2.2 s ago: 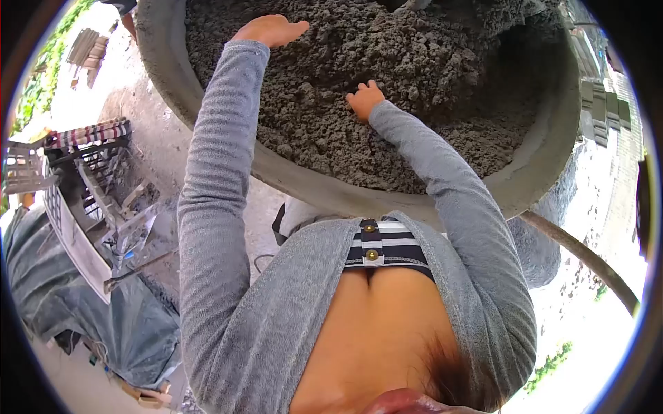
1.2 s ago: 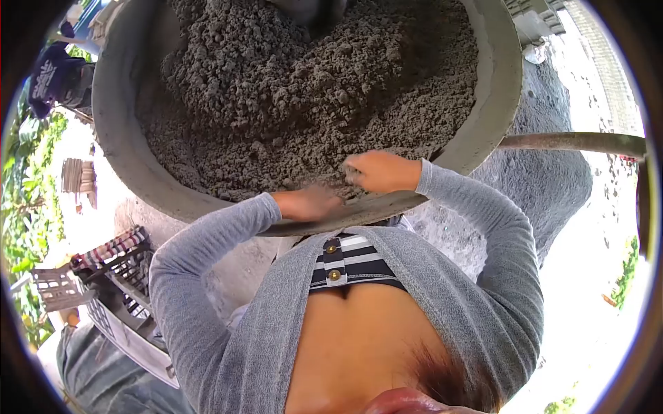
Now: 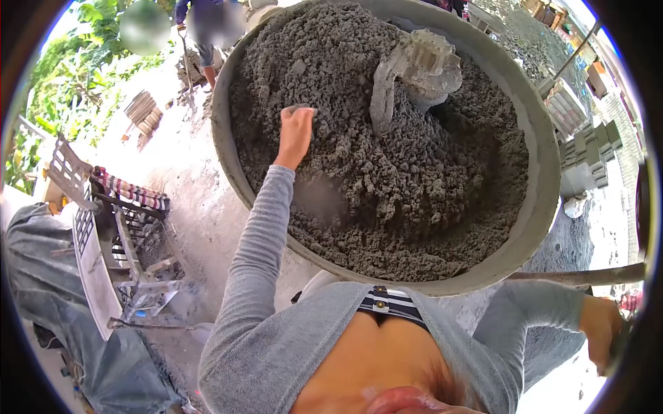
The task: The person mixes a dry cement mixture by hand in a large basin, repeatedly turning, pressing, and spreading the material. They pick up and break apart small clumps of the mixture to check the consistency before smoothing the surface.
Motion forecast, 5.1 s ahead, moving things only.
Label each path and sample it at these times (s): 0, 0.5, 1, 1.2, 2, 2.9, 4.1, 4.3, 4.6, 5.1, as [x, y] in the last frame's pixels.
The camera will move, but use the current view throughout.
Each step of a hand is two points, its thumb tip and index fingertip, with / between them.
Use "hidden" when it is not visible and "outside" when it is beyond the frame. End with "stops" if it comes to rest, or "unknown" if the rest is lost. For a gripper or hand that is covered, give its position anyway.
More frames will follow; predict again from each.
gray cement clump: hidden hidden [391, 147] [428, 177] [476, 205] [421, 221] hidden hidden hidden hidden
left hand: [308, 112]/[313, 109] [217, 123]/[233, 109] [279, 131]/[290, 120] [273, 141]/[284, 129] [281, 152]/[293, 144] [345, 175]/[343, 170] [341, 172]/[339, 168] stops

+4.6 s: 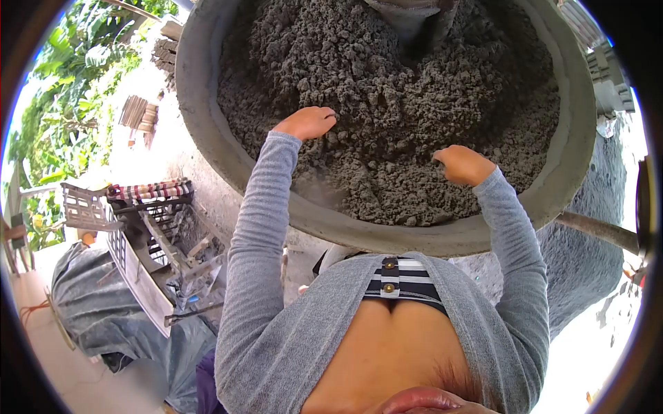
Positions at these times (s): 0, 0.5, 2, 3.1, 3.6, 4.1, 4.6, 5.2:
gray cement clump: hidden hidden [404, 128] [415, 188] [398, 142] [447, 212] [447, 208] [460, 210]
left hand: [332, 118]/[330, 113] [330, 116]/[330, 111] [176, 95]/[172, 79] [209, 171]/[210, 155] [245, 160]/[246, 143] [271, 160]/[275, 144] [275, 164]/[282, 142] [350, 216]/[368, 200]
right hand: [451, 168]/[437, 158] [449, 168]/[438, 159] [400, 131]/[395, 111] [429, 188]/[412, 165] [399, 147]/[385, 116] [443, 217]/[453, 193] [448, 214]/[453, 191] [458, 216]/[469, 196]

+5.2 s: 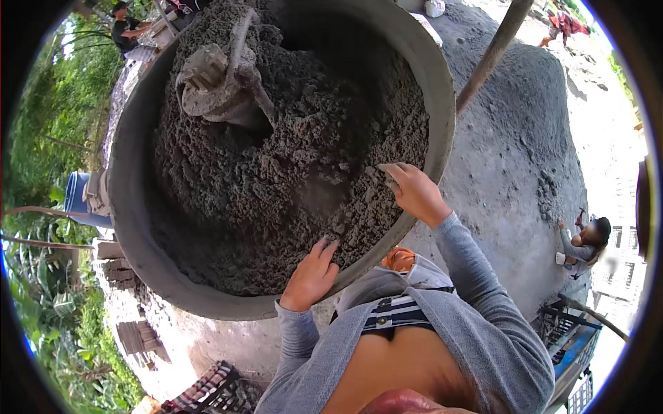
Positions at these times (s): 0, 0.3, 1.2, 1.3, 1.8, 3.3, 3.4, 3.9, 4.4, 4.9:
gray cement clump: [391, 179] [393, 170] [476, 135] [485, 141] [499, 142] [429, 95] [428, 102] hidden hidden hidden
left hand: [332, 265]/[333, 243] [304, 257]/[300, 231] [355, 221]/[344, 198] [344, 219]/[332, 198] [372, 179]/[366, 163] [380, 184]/[364, 171] [394, 187]/[371, 180] [416, 200]/[393, 188] [401, 193]/[385, 189] [403, 173]/[388, 175]
right hand: [395, 184]/[385, 165] [397, 180]/[389, 155] [477, 139]/[471, 125] [485, 140]/[481, 129] [503, 137]/[500, 132] [430, 100]/[422, 85] [434, 109]/[423, 97] [429, 101]/[427, 96] [417, 124]/[416, 123] [408, 126]/[406, 120]

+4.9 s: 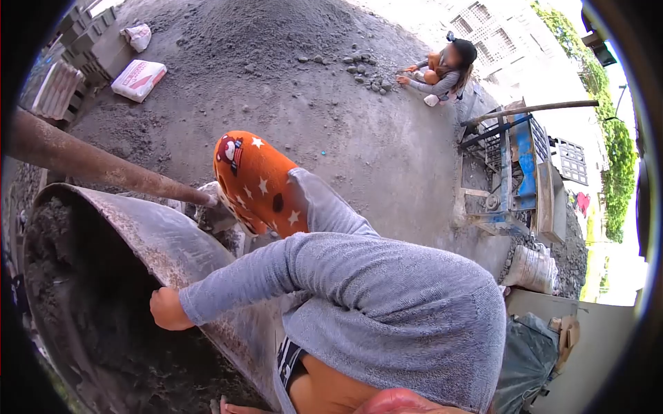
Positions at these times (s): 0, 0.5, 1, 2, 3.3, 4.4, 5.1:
gray cement clump: hidden hidden hidden [171, 301] [154, 319] [130, 340] [121, 304]
left hand: [220, 404]/[218, 397] [229, 391]/[227, 382] [235, 375]/[228, 370] [233, 377]/[227, 374] [232, 405]/[229, 403] outside [178, 394]/[169, 379]
right hand: [178, 317]/[172, 313] [183, 314]/[179, 314] [165, 295]/[165, 294] [173, 300]/[164, 305] [154, 317]/[151, 329] [132, 339]/[121, 349] [124, 308]/[115, 310]

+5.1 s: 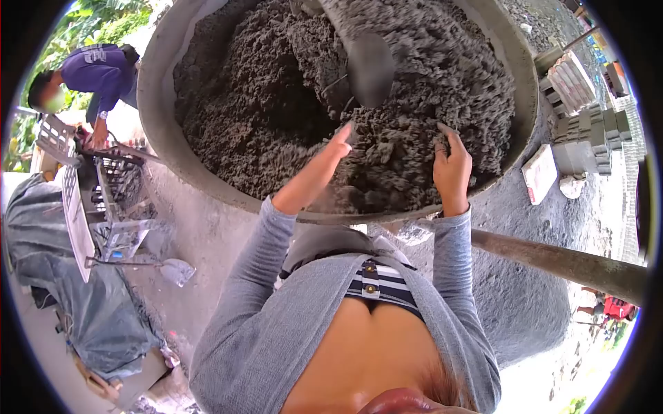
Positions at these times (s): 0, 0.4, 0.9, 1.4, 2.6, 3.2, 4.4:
gray cement clump: [442, 144] [426, 140] [415, 151] [410, 157] [449, 139] [448, 139] [415, 145]
left hand: [338, 143]/[349, 129] [294, 107]/[295, 81] [311, 122]/[310, 108] [314, 129]/[314, 119] [318, 134]/[320, 126] [326, 137]/[333, 129] [327, 132]/[341, 122]
right hand: [438, 144]/[441, 128] [421, 143]/[421, 123] [414, 156]/[411, 132] [408, 162]/[402, 143] [442, 137]/[447, 124] [441, 144]/[448, 131] [408, 165]/[410, 149]

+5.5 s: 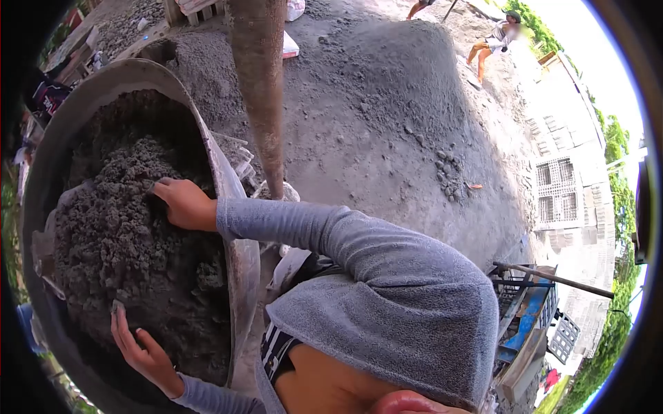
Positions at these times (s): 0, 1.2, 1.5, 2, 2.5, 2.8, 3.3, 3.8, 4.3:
gray cement clump: hidden hidden hidden hidden hidden hidden hidden [169, 223] [168, 194]
left hand: [134, 331]/[118, 307] [147, 313]/[138, 290] unknown
right hand: [170, 207]/[155, 194] [185, 237]/[175, 234] [185, 237]/[175, 235] [186, 236]/[176, 235] [186, 236]/[176, 234] [186, 235]/[177, 234] [184, 233]/[174, 231] [183, 229]/[169, 227] [168, 204]/[151, 188]

